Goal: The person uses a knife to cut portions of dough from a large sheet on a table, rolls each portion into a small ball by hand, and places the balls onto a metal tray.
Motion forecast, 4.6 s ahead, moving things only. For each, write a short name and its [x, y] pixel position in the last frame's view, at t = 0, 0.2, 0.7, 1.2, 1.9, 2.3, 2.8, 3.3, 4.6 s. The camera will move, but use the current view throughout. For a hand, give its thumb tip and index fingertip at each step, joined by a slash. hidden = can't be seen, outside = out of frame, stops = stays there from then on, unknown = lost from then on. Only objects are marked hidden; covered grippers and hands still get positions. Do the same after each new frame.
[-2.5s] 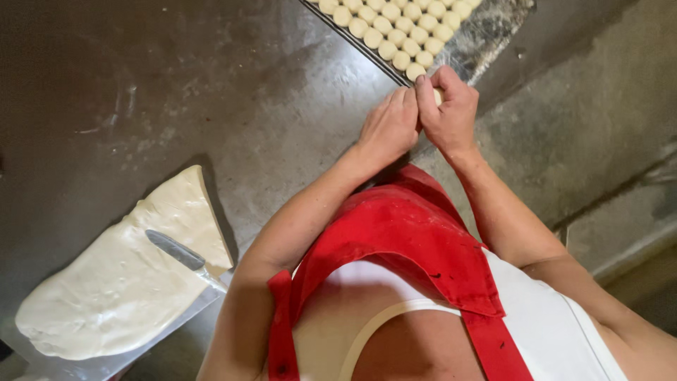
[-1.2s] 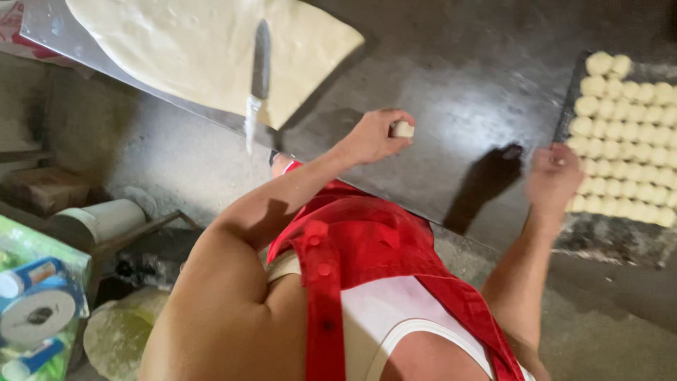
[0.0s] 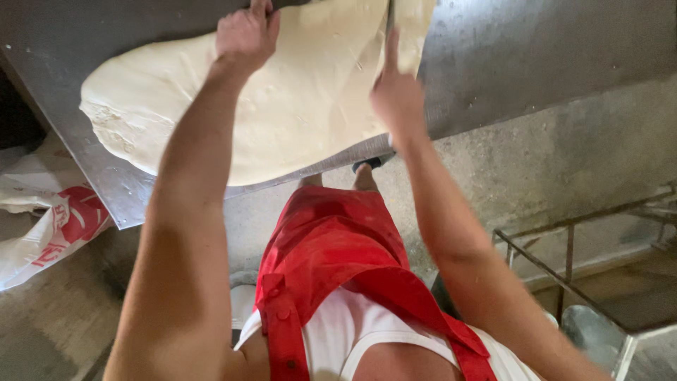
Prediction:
knife with white handle: [390, 37] [369, 174] [239, 133] stops
long strip of dough: hidden [400, 62] [409, 87] [532, 107] [492, 66] [503, 88] [516, 92] [505, 143] [588, 120]
left hand: [275, 18]/[262, 8] [285, 6]/outside [430, 28]/[433, 7] [487, 112]/[498, 75] [475, 88]/[473, 68] [485, 98]/[507, 66] [493, 93]/[508, 55] [566, 132]/[566, 92] [601, 145]/[637, 116]
right hand: [382, 82]/[401, 39] [375, 210]/[383, 176] [377, 185]/[392, 152] [541, 121]/[552, 88] [498, 82]/[511, 73] [500, 89]/[518, 60] [520, 99]/[546, 58] [591, 91]/[590, 87] outside

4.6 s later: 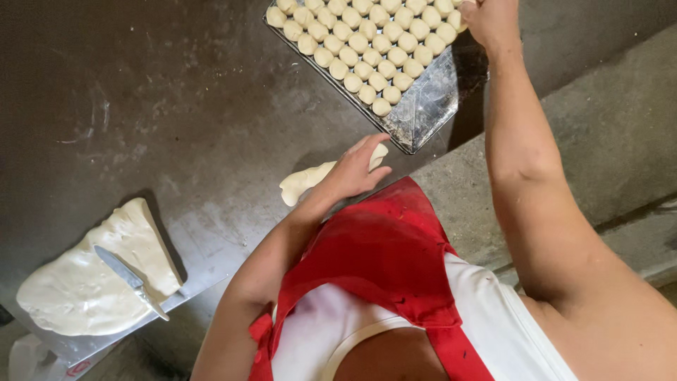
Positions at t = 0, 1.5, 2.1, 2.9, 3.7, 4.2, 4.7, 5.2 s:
long strip of dough: [328, 174] [331, 199] [372, 180] [358, 181] [392, 182] [366, 190] [368, 186] [374, 194]
small dough ball: [461, 3] [454, 47] hidden hidden hidden hidden hidden hidden
small dough ball: hidden hidden [436, 174] [433, 121] [427, 142] stops
small dough ball: hidden hidden hidden hidden [449, 146] [453, 115] [440, 134] [440, 134]
small dough ball: hidden hidden hidden hidden hidden hidden [421, 173] [457, 114]
left hand: [386, 168]/[387, 136] [379, 187]/[384, 160] [420, 174]/[424, 164] [399, 183]/[411, 148] [423, 181]/[422, 177] [407, 188]/[418, 162] [401, 173]/[407, 157] [415, 202]/[416, 180]

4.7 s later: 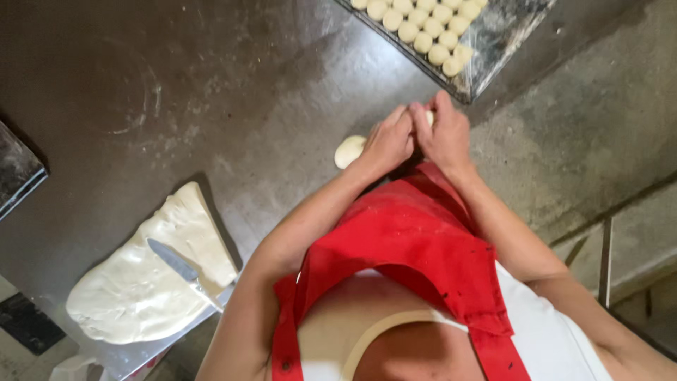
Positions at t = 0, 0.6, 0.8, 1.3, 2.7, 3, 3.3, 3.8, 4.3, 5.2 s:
long strip of dough: [376, 139] [380, 146] [378, 151] [398, 141] [396, 128] [405, 126] [404, 119] [413, 114] [440, 104] [426, 113]
small dough ball: [428, 117] [476, 59] [457, 71] [458, 41] stops
small dough ball: hidden hidden hidden [443, 126] [468, 19] stops
small dough ball: hidden hidden hidden hidden [388, 140] [446, 73] [486, 26] outside stops
small dough ball: hidden hidden hidden hidden hidden hidden hidden hidden [474, 82] outside
left hand: [411, 126]/[418, 108] [424, 153]/[425, 130] [414, 153]/[429, 117] [422, 132]/[432, 113] [420, 123]/[420, 102] [426, 128]/[425, 125] [434, 129]/[431, 99] [428, 120]/[422, 72] [449, 100]/[450, 94] [441, 123]/[434, 71]
right hand: [416, 103]/[430, 106] [470, 64]/[481, 64] [454, 73]/[464, 69] [427, 111]/[438, 116] [412, 92]/[426, 95] [426, 88]/[433, 89] [484, 22]/[486, 30] [426, 90]/[430, 93] [456, 67]/[466, 80] [435, 96]/[440, 95]

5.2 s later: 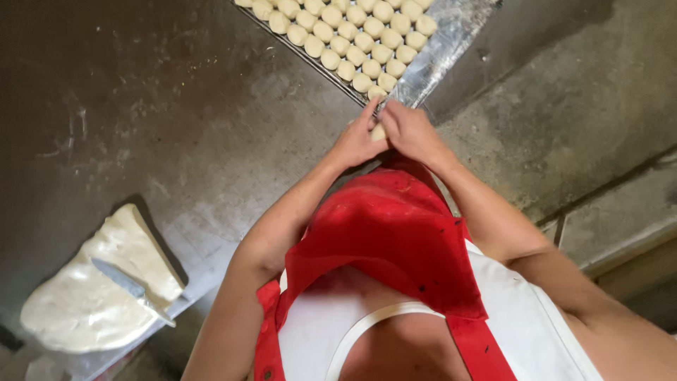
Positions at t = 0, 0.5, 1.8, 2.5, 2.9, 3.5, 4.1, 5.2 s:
long strip of dough: [378, 131] [403, 110] [286, 141] [311, 136] [324, 116] [449, 61] [431, 61] [432, 82]
left hand: [392, 140]/[380, 92] [409, 112]/[414, 96] [285, 115]/[253, 109] [333, 122]/[299, 98] [342, 109]/[322, 75] [469, 86]/[466, 55] [444, 69]/[428, 5] [451, 93]/[447, 59]
right hand: [383, 115]/[389, 114] [414, 79]/[427, 93] [325, 20]/outside [314, 82]/[313, 80] [315, 77]/[327, 77] outside/[470, 1] [441, 27]/[437, 25] outside

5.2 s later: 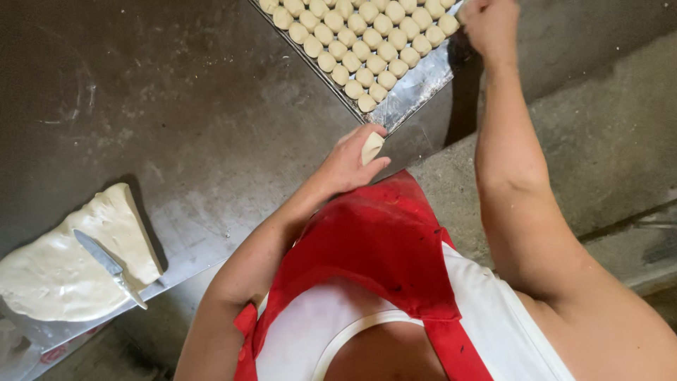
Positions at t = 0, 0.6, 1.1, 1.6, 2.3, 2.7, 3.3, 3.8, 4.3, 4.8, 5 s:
long strip of dough: [370, 148] [408, 125] [458, 172] [296, 148] [278, 124] [292, 147] [299, 165] [293, 175] [314, 153] [321, 162] [324, 170]
small dough ball: hidden hidden hidden hidden hidden hidden [271, 162] [348, 97] [260, 109] stops
small dough ball: hidden hidden hidden hidden hidden hidden hidden hidden hidden [294, 151] [329, 139]
left hand: [386, 159]/[383, 131] [412, 132]/[422, 95] [466, 163]/[468, 159] [312, 153]/[298, 133] [288, 125]/[257, 95] [306, 154]/[298, 118] [302, 165]/[305, 157] [308, 187]/[308, 160] [318, 166]/[316, 125] [322, 163]/[321, 160] [329, 183]/[330, 173]
right hand: outside/[471, 6] [416, 100]/[423, 101] [458, 104]/[461, 110] unknown

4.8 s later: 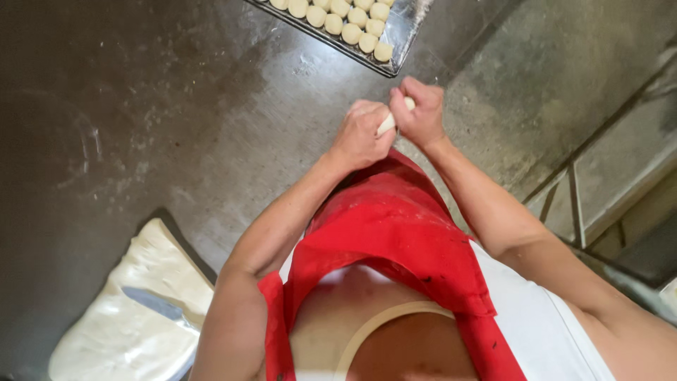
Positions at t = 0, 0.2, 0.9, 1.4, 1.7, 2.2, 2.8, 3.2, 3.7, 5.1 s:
long strip of dough: [387, 124] [408, 127] [355, 118] [396, 100] [409, 92] [361, 102] [399, 78] [401, 105] [335, 171] [302, 210]
small dough ball: [408, 104] [409, 90] [370, 50] [370, 50] [370, 50] [370, 50] [370, 50] [370, 50] [370, 50] hidden
small dough ball: hidden hidden hidden [415, 72] [396, 58] [370, 39] [373, 47] [373, 47] [373, 47] hidden
small dough ball: hidden hidden hidden hidden hidden hidden [415, 60] [400, 79] [385, 54] hidden
left hand: [394, 124]/[392, 120] [418, 139]/[416, 128] [364, 122]/[337, 88] [396, 98]/[397, 83] [415, 112]/[416, 93] [363, 110]/[346, 62] [392, 78]/[395, 69] [412, 114]/[410, 104] [350, 171]/[345, 158] [308, 216]/[298, 200]
right hand: [392, 92]/[400, 101] [387, 82]/[396, 80] [352, 98]/[356, 98] [396, 63]/[407, 73] [374, 69]/[387, 70] [362, 63]/[372, 58] [398, 44]/[408, 57] [382, 69]/[398, 70] [391, 51]/[403, 44] [333, 194]/[332, 187]

